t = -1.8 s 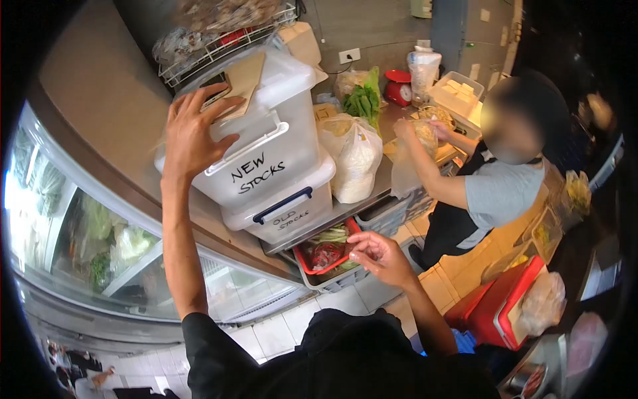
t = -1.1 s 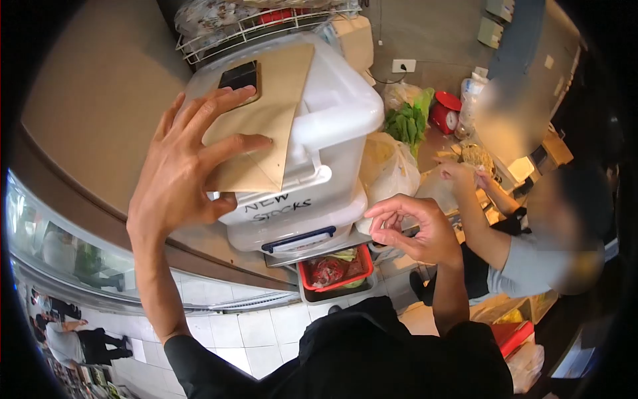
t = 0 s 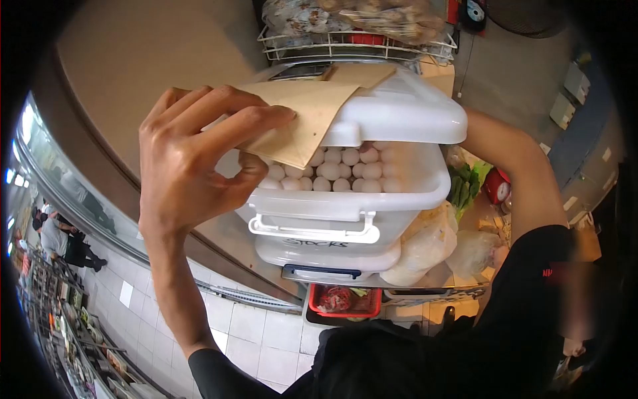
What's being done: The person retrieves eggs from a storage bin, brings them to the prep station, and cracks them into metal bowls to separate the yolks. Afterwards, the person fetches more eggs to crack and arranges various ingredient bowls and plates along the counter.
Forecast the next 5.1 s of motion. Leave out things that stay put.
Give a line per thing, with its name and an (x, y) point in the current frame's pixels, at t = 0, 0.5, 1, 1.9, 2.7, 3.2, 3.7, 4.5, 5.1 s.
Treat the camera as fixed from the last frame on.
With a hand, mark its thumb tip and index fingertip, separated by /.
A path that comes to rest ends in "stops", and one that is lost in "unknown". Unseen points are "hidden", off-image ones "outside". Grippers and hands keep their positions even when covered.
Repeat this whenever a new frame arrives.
white plastic bin lid: (344, 105) (339, 119) (358, 98) (177, 248) hidden hidden hidden hidden hidden
brown paper envelope: (304, 112) (303, 119) (284, 102) hidden hidden hidden hidden hidden hidden
white egg: hidden hidden (469, 187) (205, 377) (135, 389) (99, 366) (76, 359) (60, 354) (53, 331)
white egg: hidden hidden (450, 144) (191, 366) (115, 344) (89, 343) (63, 330) (50, 328) (48, 324)
left hand: (235, 149)/(275, 115) (242, 150)/(279, 122) (242, 125)/(280, 89) (202, 381)/(206, 366) (132, 392)/(134, 390) (97, 369)/(100, 365) (75, 361)/(76, 358) (59, 356)/(60, 355) (52, 332)/(54, 334)
right hand: (362, 133)/(353, 128) (366, 124)/(355, 115) (456, 167)/(446, 125) (199, 376)/(182, 357) (116, 348)/(113, 344) (91, 347)/(89, 344) (63, 335)/(63, 333) (50, 331)/(50, 330) (48, 325)/(48, 326)

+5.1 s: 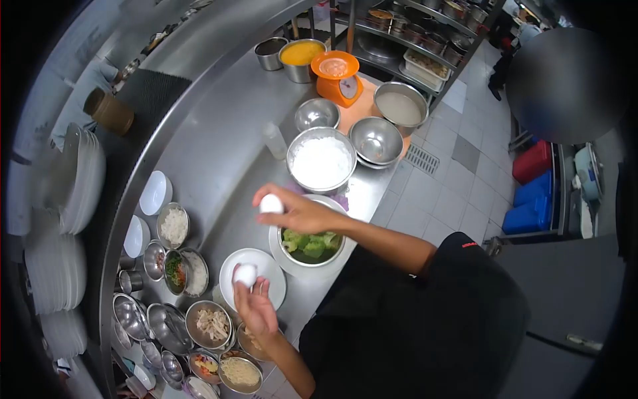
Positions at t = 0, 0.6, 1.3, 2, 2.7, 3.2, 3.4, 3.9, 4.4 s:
white egg: (245, 274) (303, 189) (315, 140) (301, 143) (302, 131) (315, 102) (315, 95) (317, 97) (320, 107)
white egg: (271, 205) hidden hidden hidden hidden (325, 73) (322, 63) (332, 89) (330, 98)
small steel bowl: (317, 116) (317, 116) (317, 118) (316, 97) (318, 111) (321, 117) stops
left hand: (232, 283)/(235, 265) (303, 191)/(298, 186) (315, 138)/(304, 140) (302, 140)/(290, 141) (303, 128)/(293, 128) (320, 100)/(309, 100) (320, 94)/(309, 92) (322, 100)/(311, 93) (323, 103)/(316, 101)
right hand: (260, 218)/(258, 203) (330, 107)/(338, 102) (332, 101)/(334, 98) (329, 79)/(330, 74) (331, 92)/(332, 88) (324, 78)/(317, 68) (318, 68)/(314, 57) (325, 93)/(316, 92) (322, 102)/(320, 104)

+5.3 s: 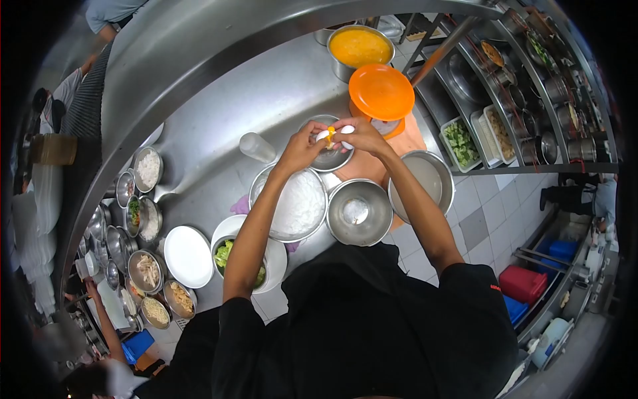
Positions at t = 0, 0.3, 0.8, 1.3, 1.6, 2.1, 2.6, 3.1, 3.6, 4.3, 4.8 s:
white egg: (327, 136) (327, 130) (326, 131) (323, 129) (329, 131) (343, 130) (339, 118) (367, 40) (341, 75) (287, 163) (288, 195)
white egg: (347, 132) (349, 127) (349, 128) (347, 128) (353, 135) (368, 134) (364, 126) hidden hidden (440, 112) (457, 54)
left hand: (326, 138)/(325, 127) (324, 134)/(325, 121) (323, 135)/(325, 122) (323, 133)/(322, 120) (330, 133)/(327, 123) (337, 134)/(336, 122) (337, 117)/(340, 108) (353, 41)/(357, 34) (348, 24)/(355, 31) (281, 141)/(292, 148) (274, 171)/(290, 183)
right hand: (333, 136)/(331, 130) (335, 133)/(332, 124) (334, 132)/(330, 124) (332, 131)/(329, 123) (336, 128)/(332, 124) (353, 125)/(351, 123) (348, 115)/(346, 114) (372, 41)/(369, 35) (360, 27)/(359, 15) (447, 109)/(442, 102) (465, 48)/(462, 49)

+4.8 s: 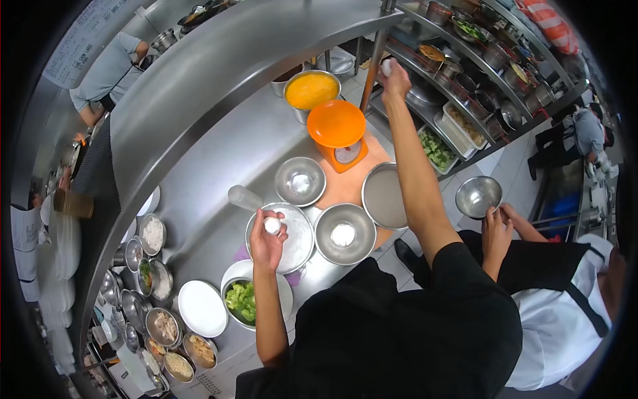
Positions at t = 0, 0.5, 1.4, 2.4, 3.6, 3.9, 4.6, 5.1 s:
white egg: (272, 225) (294, 177) (290, 184) hidden hidden hidden hidden hidden
white egg: (388, 67) (315, 168) (301, 180) (301, 172) outside outside hidden hidden
left hand: (257, 208)/(272, 216) (315, 172)/(312, 155) (302, 183)/(297, 174) (289, 180)/(291, 166) outside outside outside unknown
right hand: (392, 59)/(392, 61) (315, 151)/(311, 164) (303, 176)/(300, 174) (311, 173)/(297, 165) outside outside (151, 382)/(146, 382) outside

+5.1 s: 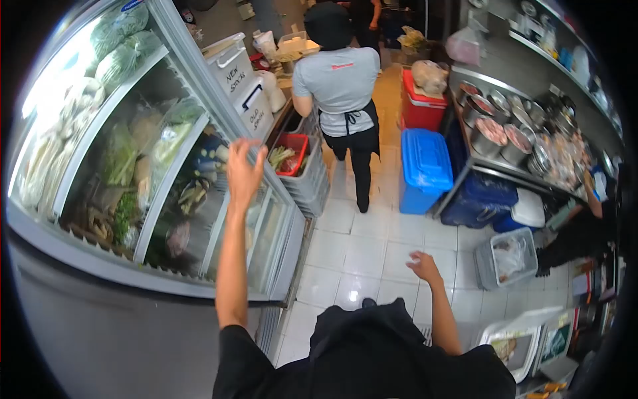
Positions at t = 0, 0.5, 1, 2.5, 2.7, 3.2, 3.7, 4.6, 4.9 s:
white plastic bin lid: (221, 46) (221, 46) (225, 35) (210, 38) (212, 39) (209, 46) hidden hidden hidden
white egg: hidden hidden hidden hidden hidden hidden (299, 177) outside outside
left hand: (263, 148)/(256, 139) (232, 51)/(224, 33) (227, 48)/(234, 31) (212, 36)/(212, 26) (213, 37)/(211, 24) (214, 43)/(211, 33) (260, 99)/(249, 95) (402, 368)/(402, 364) outside
right hand: (406, 263)/(410, 254) (293, 93)/(291, 88) (257, 53)/(251, 53) (199, 70)/(195, 72) (207, 67)/(204, 69) (243, 39)/(238, 42) (294, 178)/(294, 184) outside outside

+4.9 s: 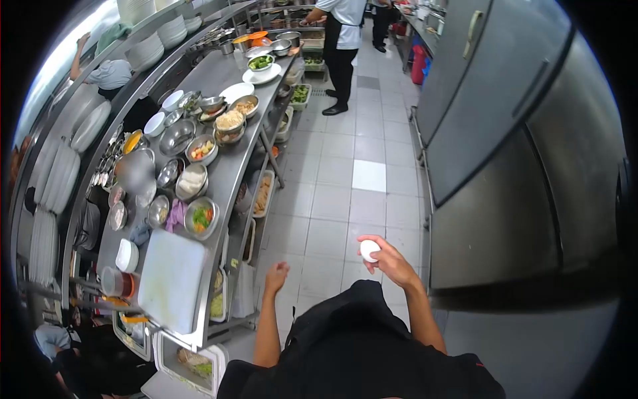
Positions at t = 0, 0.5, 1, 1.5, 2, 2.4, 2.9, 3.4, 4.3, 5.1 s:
white egg: (370, 250) (330, 92) (279, 33) (272, 19) (264, 19) (256, 36) (252, 47) stops
left hand: (286, 266)/(283, 264) (281, 154)/(277, 152) (251, 63)/(250, 61) (241, 63)/(238, 64) (246, 39)/(244, 38) (255, 32)/(252, 33) (252, 44)/(250, 47) (253, 47)/(249, 49) stops
right hand: (371, 251)/(360, 239) (329, 90)/(327, 92) (279, 31)/(278, 32) (271, 16)/(272, 18) (264, 17)/(263, 19) (256, 34)/(256, 38) (253, 44)/(251, 47) (251, 46)/(251, 50) stops

